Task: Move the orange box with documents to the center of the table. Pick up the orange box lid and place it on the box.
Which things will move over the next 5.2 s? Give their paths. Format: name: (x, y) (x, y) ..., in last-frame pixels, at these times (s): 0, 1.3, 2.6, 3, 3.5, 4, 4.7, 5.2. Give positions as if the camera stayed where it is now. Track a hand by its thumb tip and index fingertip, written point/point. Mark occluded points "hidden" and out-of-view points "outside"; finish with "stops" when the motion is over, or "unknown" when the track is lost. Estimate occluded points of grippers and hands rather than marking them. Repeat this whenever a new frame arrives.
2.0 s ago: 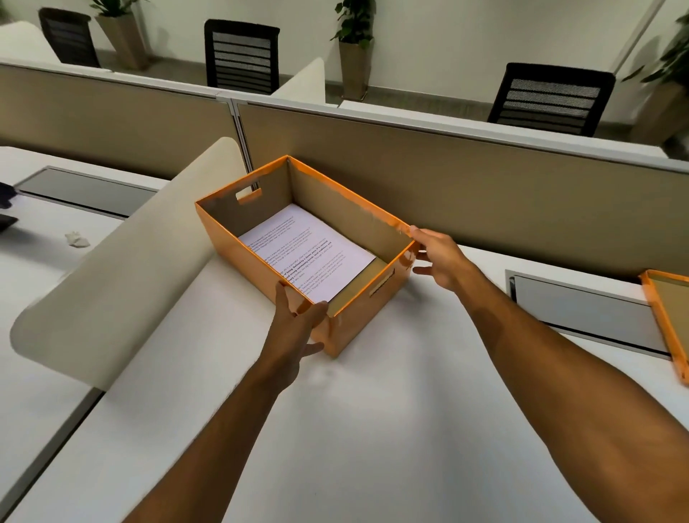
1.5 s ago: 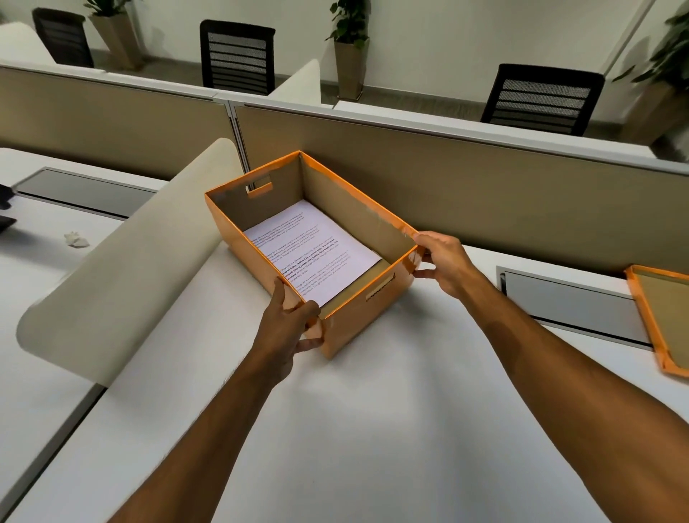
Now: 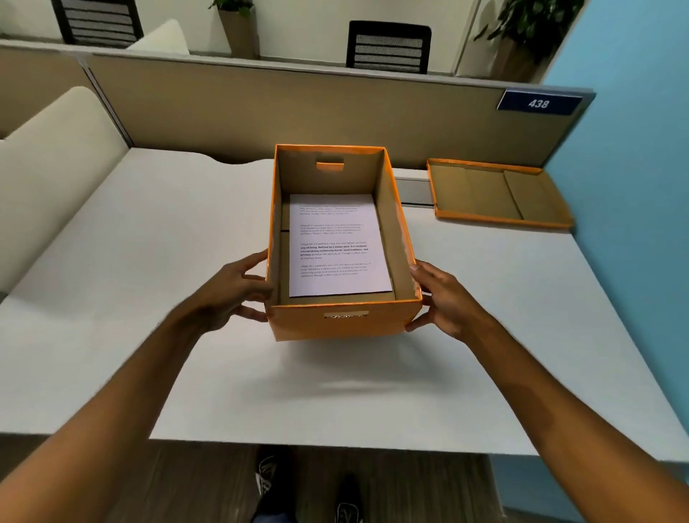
orange cardboard box with documents: (340, 244) (252, 298) stops
orange box lid: (497, 194) (497, 194) (497, 194) (497, 194) (472, 207) (469, 208) (476, 190) (461, 209)
left hand: (274, 288)/(272, 250) (316, 346)/(294, 301) (558, 266)/(537, 240) (514, 209)/(494, 197) (464, 203)/(444, 199) (447, 197)/(437, 194) (485, 178)/(465, 175) (550, 249)/(506, 233)
right hand: (412, 268)/(403, 262) (457, 354)/(448, 351) (661, 282)/(650, 277) (606, 225)/(600, 227) (572, 221)/(573, 225) (569, 221)/(567, 217) (601, 232)/(601, 217) (623, 279)/(624, 272)

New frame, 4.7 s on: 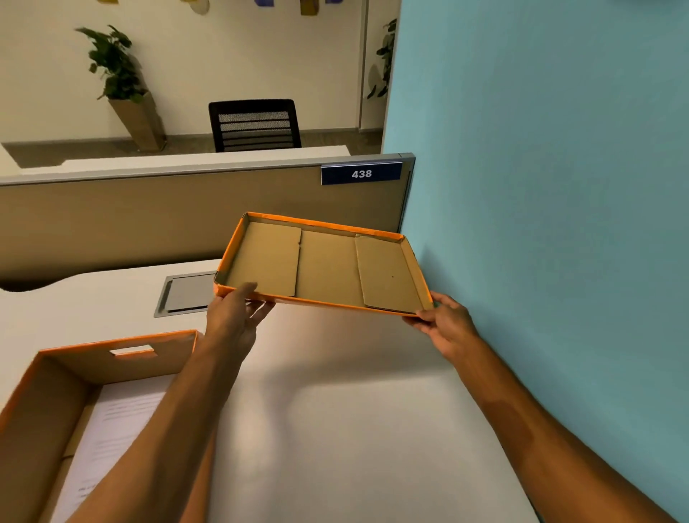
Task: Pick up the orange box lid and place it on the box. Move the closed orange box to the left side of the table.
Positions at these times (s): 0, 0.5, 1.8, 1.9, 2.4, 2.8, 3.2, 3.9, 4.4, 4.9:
orange box lid: (326, 266) (291, 324) (14, 200) (38, 207) (66, 308) (46, 427) (53, 477) (85, 488) (93, 487) (125, 481)
left hand: (259, 290)/(247, 284) (283, 416)/(252, 383) outside outside outside outside outside outside outside outside
right hand: (419, 322)/(423, 298) (417, 411)/(430, 388) outside/(63, 481) outside/(55, 473) outside/(122, 437) outside/(120, 503) outside outside outside (142, 414)/(158, 410)

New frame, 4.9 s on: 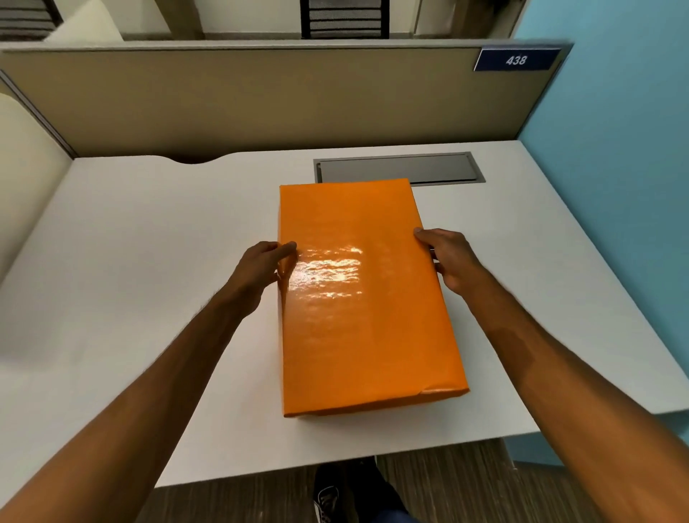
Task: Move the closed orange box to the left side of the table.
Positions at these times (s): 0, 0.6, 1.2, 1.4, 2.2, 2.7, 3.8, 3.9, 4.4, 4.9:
orange cardboard box with documents: (378, 406) (378, 406) (378, 406) (378, 406) (378, 406) (372, 391) (120, 298) (97, 291) (42, 254) (38, 237)
orange box lid: (362, 291) (361, 291) (360, 293) (360, 291) (361, 296) (358, 280) (133, 204) (116, 198) (65, 174) (60, 167)
left hand: (293, 242)/(294, 246) (292, 217)/(290, 219) (293, 220)/(279, 222) (296, 233)/(280, 223) (303, 297)/(279, 271) (302, 283)/(275, 258) (53, 206)/(65, 202) (34, 196)/(47, 195) outside outside
right hand: (418, 227)/(414, 232) (411, 200)/(407, 207) (409, 202)/(408, 210) (408, 211)/(412, 212) (425, 281)/(430, 265) (418, 262)/(422, 248) (194, 190)/(214, 181) (172, 183)/(195, 174) (107, 166)/(141, 159) (95, 161)/(133, 152)

